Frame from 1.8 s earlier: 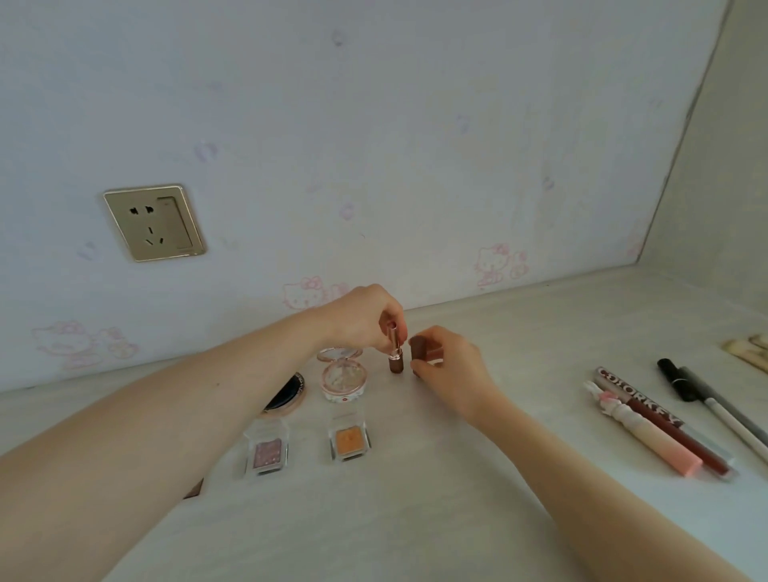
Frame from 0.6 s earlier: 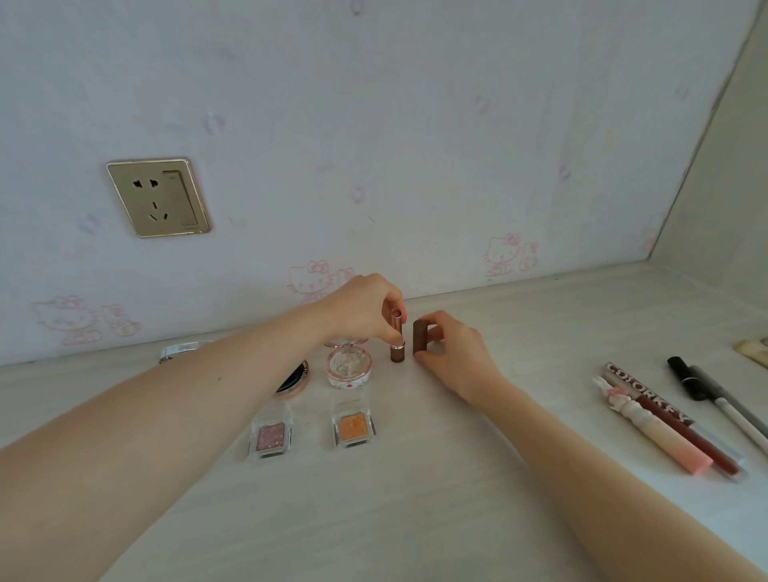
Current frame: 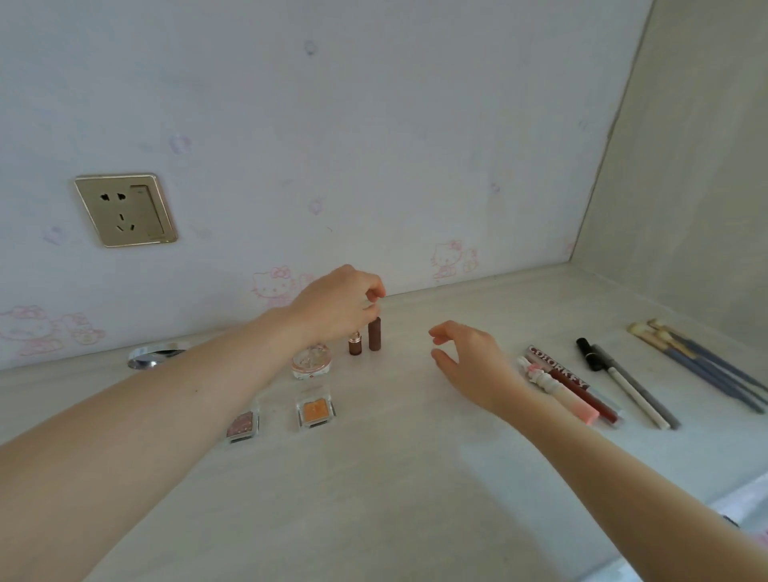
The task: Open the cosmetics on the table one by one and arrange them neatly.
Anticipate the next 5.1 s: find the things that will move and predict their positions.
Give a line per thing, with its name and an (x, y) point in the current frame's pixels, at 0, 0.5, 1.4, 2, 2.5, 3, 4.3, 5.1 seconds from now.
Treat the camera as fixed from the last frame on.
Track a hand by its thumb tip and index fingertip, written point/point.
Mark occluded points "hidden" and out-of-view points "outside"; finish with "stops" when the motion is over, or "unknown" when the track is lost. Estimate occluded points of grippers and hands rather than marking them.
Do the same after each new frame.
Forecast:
black lipstick: (584, 347) (584, 347) (583, 344) (548, 329) (443, 386) (301, 419) (235, 446) (254, 450)
black lipstick cap: (594, 361) (596, 361) (598, 360) (566, 340) (420, 398) (268, 424) (248, 429) (271, 443)
left hand: (376, 303)/(384, 295) (522, 361)/(528, 353) (573, 341)/(584, 324) (545, 333)/(546, 317) (417, 415)/(424, 395) (265, 430)/(276, 421) (252, 439)/(255, 432) (255, 455)/(243, 454)
right hand: (435, 346)/(431, 326) (592, 383)/(581, 368) (595, 362)/(596, 348) (572, 349)/(562, 330) (455, 389)/(436, 376) (308, 427)/(293, 411) (262, 434)/(245, 417) (267, 454)/(255, 447)

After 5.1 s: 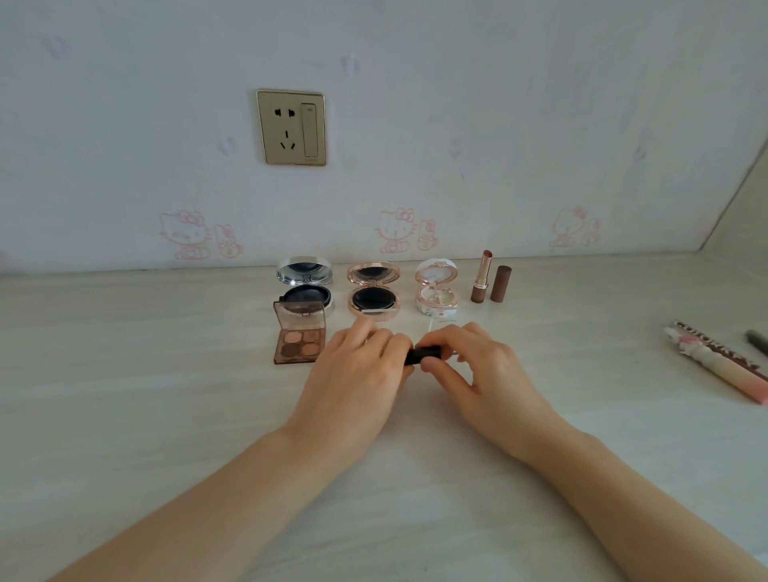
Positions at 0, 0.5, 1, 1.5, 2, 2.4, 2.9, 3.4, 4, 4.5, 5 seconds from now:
black lipstick: (407, 358) (404, 352) (401, 347) (386, 338) (419, 339) (495, 281) (502, 308) (493, 305) (491, 303) stops
black lipstick cap: (426, 353) (422, 356) (435, 339) (448, 328) (509, 301) (545, 286) (521, 316) (510, 306) stops
left hand: (410, 360)/(397, 359) (425, 359)/(397, 367) (424, 361)/(396, 356) (403, 340)/(395, 339) (429, 358)/(427, 341) (501, 284)/(505, 278) (506, 312)/(510, 299) (493, 304)/(498, 297) (499, 302)/(496, 288) (549, 277)/(556, 244) (679, 358)/(671, 327)
right hand: (425, 360)/(413, 352) (423, 360)/(407, 348) (437, 348)/(429, 328) (446, 338)/(443, 325) (503, 312)/(499, 299) (536, 293)/(532, 275) (518, 317)/(517, 309) (510, 308)/(508, 308) (512, 310)/(514, 296) (612, 321)/(605, 310) (762, 357)/(739, 345)

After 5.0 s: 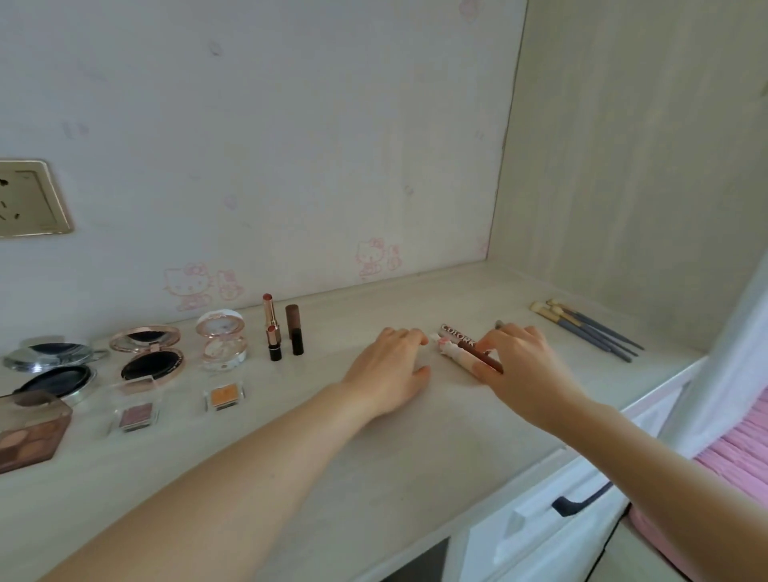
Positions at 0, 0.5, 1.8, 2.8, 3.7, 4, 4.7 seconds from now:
pink lip gloss with bunny cap: (462, 358) (468, 360) (285, 355) (176, 386) (184, 397) (179, 395) (187, 397)
left hand: (428, 361)/(425, 335) (437, 356)/(436, 333) (268, 342)/(272, 332) (173, 409)/(173, 367) (181, 434)/(178, 419) (170, 423)/(181, 410) (169, 421)/(180, 398)
right hand: (467, 349)/(462, 341) (483, 358)/(462, 345) (313, 384)/(317, 371) (176, 387)/(192, 376) (158, 401)/(175, 395) (164, 395)/(165, 389) (179, 394)/(206, 347)

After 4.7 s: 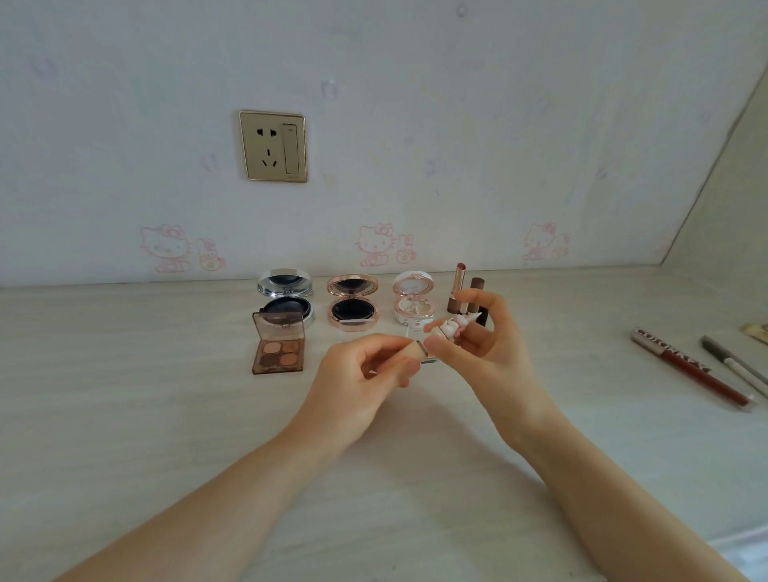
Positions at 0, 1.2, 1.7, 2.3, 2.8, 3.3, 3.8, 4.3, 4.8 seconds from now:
pink lip gloss with bunny cap: (426, 344) (420, 346) (418, 346) (423, 344) (431, 352) (479, 376) (495, 366) stops
left hand: (413, 362)/(421, 344) (413, 364)/(414, 344) (416, 365)/(413, 343) (421, 355)/(418, 346) (427, 375)/(426, 351) (499, 435)/(492, 388) (531, 418)/(511, 389) (515, 408)/(512, 386) (522, 398)/(516, 380)
right hand: (428, 341)/(448, 302) (429, 336)/(440, 310) (426, 336)/(431, 323) (442, 325)/(438, 314) (451, 319)/(448, 314) (473, 333)/(474, 327) (480, 335)/(480, 339) (466, 340)/(469, 346) (550, 338)/(541, 341)

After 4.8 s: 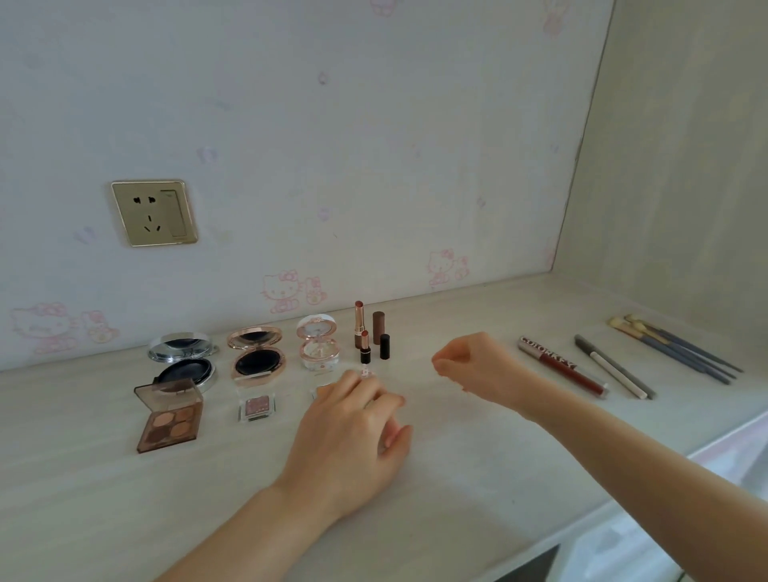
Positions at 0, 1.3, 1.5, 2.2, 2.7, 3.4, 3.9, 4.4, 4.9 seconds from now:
red-brown lip gloss with silver cap: (564, 370) (569, 372) (567, 373) (536, 371) (432, 376) (265, 385) (254, 428) (269, 429) (263, 431)
left hand: (404, 428)/(403, 411) (538, 362)/(532, 343) (532, 365)/(530, 348) (492, 361)/(495, 358) (383, 351)/(391, 345) (269, 381)/(278, 369) (261, 435)/(273, 410) (261, 439)/(262, 428) (262, 439)/(261, 425)
right hand: (437, 363)/(430, 367) (589, 378)/(582, 366) (594, 380)/(591, 375) (569, 375)/(559, 367) (473, 398)/(446, 378) (289, 447)/(287, 433) (296, 396)/(295, 413) (296, 415)/(295, 412) (294, 417)/(297, 426)

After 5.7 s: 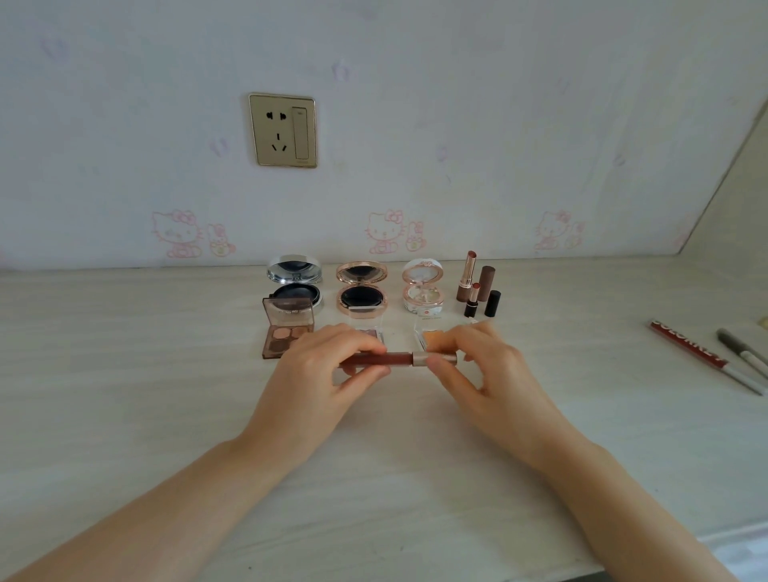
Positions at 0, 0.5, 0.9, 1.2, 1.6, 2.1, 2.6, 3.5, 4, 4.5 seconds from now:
red-brown lip gloss with silver cap: (395, 359) (396, 352) (406, 342) (448, 351) (551, 364) (543, 359) (511, 356) (495, 339) stops
left hand: (392, 369)/(387, 354) (383, 369)/(383, 351) (365, 373)/(388, 342) (425, 391)/(437, 372) (575, 434)/(572, 394) (583, 441)/(574, 396) (569, 429)/(555, 403) (638, 406)/(611, 371) (680, 341)/(659, 323) (675, 338)/(663, 311)
right hand: (427, 359)/(423, 360) (436, 355)/(428, 344) (470, 323)/(466, 309) (508, 303)/(500, 295) (572, 283)/(564, 281) (531, 285)/(536, 288) (486, 311)/(491, 313) (632, 336)/(616, 330) (767, 366)/(751, 347) (760, 378)/(753, 373)

